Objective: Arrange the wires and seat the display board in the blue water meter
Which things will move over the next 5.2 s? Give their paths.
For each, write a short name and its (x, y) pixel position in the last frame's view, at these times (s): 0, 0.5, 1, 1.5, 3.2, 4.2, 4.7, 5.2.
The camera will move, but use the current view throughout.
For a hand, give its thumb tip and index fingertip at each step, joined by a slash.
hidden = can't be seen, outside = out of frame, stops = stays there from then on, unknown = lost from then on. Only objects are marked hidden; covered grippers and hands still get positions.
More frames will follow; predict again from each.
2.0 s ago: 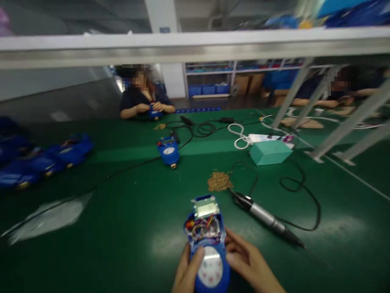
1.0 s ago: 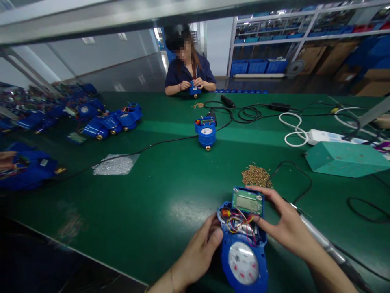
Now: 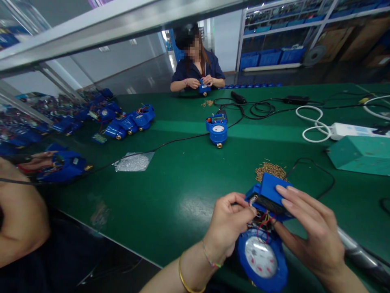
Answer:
green LCD display board in blue cover: (272, 196) (278, 196) (277, 197) (274, 198) (272, 203) hidden hidden (253, 200)
right hand: (274, 211)/(282, 203) (280, 212)/(288, 201) (279, 213)/(288, 203) (277, 213)/(289, 197) (275, 215)/(285, 196) unknown

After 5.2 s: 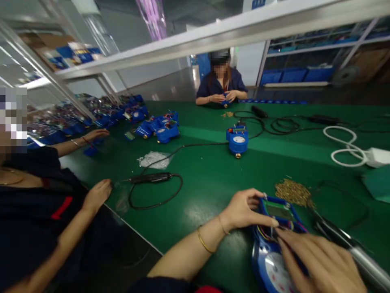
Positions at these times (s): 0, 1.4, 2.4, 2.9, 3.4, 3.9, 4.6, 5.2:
green LCD display board in blue cover: (278, 212) (275, 207) (276, 209) (274, 206) (274, 207) (274, 208) (274, 210) (270, 211)
left hand: (289, 238)/(272, 205) (277, 219)/(263, 198) (282, 228)/(271, 197) (279, 224)/(270, 194) (277, 225)/(272, 196) (274, 225)/(275, 195) (273, 227)/(272, 199) (273, 228)/(266, 198)
right hand: (294, 250)/(276, 241) (286, 218)/(276, 226) (300, 238)/(296, 230) (294, 233)/(288, 227) (295, 226)/(291, 230) (288, 229)/(290, 223) (291, 232)/(291, 226) (293, 232)/(287, 232)

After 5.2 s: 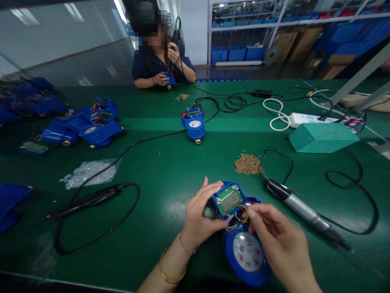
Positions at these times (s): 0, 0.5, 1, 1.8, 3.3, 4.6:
right hand: (251, 214)/(246, 214) (248, 215)/(244, 211) (245, 216)/(242, 219) (243, 211)/(239, 218) (245, 213)/(240, 219) (240, 211)/(239, 215)

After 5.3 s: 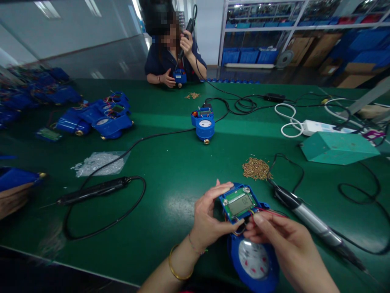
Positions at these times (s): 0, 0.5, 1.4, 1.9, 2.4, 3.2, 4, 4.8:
right hand: (252, 216)/(248, 221) (250, 219)/(251, 220) (249, 219)/(250, 223) (245, 220)/(247, 230) (248, 225)/(249, 218) (248, 222)/(251, 224) (252, 220)/(256, 216) (248, 221)/(248, 223)

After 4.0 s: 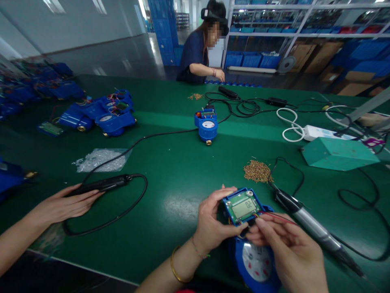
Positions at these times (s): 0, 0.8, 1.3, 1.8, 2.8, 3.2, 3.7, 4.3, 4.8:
right hand: (255, 221)/(258, 218) (251, 222)/(250, 224) (250, 223)/(250, 225) (254, 220)/(249, 227) (252, 221)/(247, 229) (256, 222)/(253, 221) (254, 226)/(252, 223) (252, 222)/(251, 223) (250, 221)/(248, 225)

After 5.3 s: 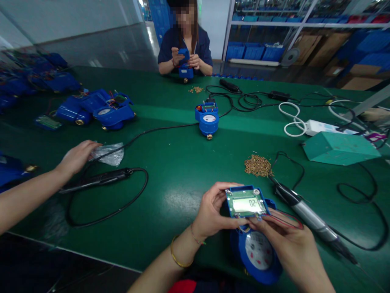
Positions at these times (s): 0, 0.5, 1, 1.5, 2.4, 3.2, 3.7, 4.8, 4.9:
green LCD display board in blue cover: (246, 203) (250, 206) (252, 211) (254, 214) (256, 214) (256, 212) (251, 206) (242, 202) (241, 201)
left hand: (250, 229)/(238, 188) (255, 235)/(250, 189) (267, 234)/(256, 194) (267, 237)/(262, 194) (270, 241)/(264, 196) (270, 238)/(264, 195) (264, 227)/(257, 191) (254, 221)/(244, 186) (253, 220)/(243, 186)
right hand: (252, 218)/(251, 219) (260, 217)/(252, 212) (261, 218)/(251, 214) (264, 223)/(254, 220) (296, 252)/(289, 236) (284, 214)/(287, 226) (270, 214)/(265, 218) (259, 240)/(260, 223) (258, 241)/(259, 223)

